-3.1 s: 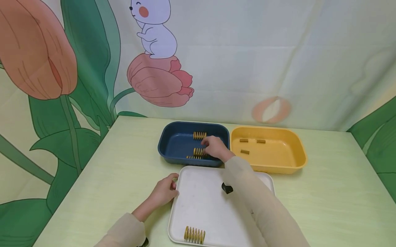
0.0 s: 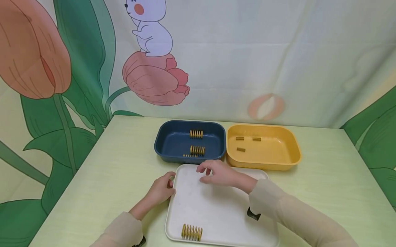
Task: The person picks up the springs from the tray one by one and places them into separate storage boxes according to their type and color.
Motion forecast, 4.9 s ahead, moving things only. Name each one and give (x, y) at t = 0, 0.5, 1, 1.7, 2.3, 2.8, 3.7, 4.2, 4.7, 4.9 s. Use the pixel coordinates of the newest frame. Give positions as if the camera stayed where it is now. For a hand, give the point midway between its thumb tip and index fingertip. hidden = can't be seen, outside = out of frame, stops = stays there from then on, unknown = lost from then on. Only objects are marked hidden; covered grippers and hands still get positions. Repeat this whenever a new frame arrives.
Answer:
right hand: (195, 170) (195, 179) (195, 189) (194, 199) (192, 206) (190, 212) (187, 219) (190, 221) (190, 218) (191, 215)

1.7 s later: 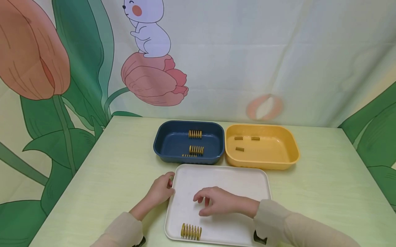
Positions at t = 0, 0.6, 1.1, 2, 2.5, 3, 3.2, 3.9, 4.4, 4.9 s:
large gold coil spring: (191, 231) (191, 231) (191, 231) (191, 231) (191, 232) (192, 230) (192, 227) (194, 216) (195, 210) (197, 200)
right hand: (193, 198) (191, 206) (188, 212) (186, 219) (188, 221) (189, 218) (190, 215) (192, 205) (193, 199) (195, 191)

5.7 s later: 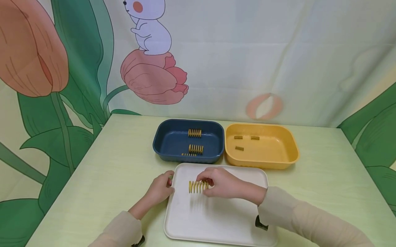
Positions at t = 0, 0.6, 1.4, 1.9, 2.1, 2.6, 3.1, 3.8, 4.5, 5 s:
large gold coil spring: (199, 187) (201, 178) (202, 166) (202, 158) (201, 156) (199, 150) (199, 147) (197, 146) (195, 146) (194, 148)
right hand: (196, 180) (197, 173) (198, 162) (197, 155) (197, 153) (196, 149) (195, 145) (193, 143) stops

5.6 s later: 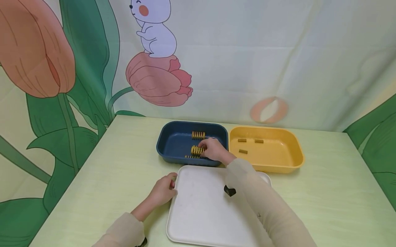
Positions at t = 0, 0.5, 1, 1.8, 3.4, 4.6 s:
large gold coil spring: (199, 150) (199, 149) (199, 149) (200, 147) (199, 142) (199, 141)

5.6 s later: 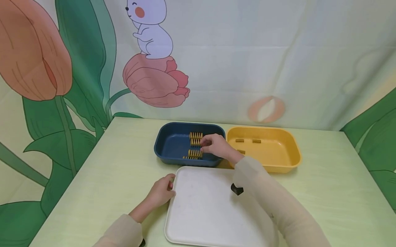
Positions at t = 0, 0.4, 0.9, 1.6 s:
left hand: (173, 177) (174, 177) (175, 176) (170, 160)
right hand: (196, 144) (198, 146) (203, 150) (219, 148)

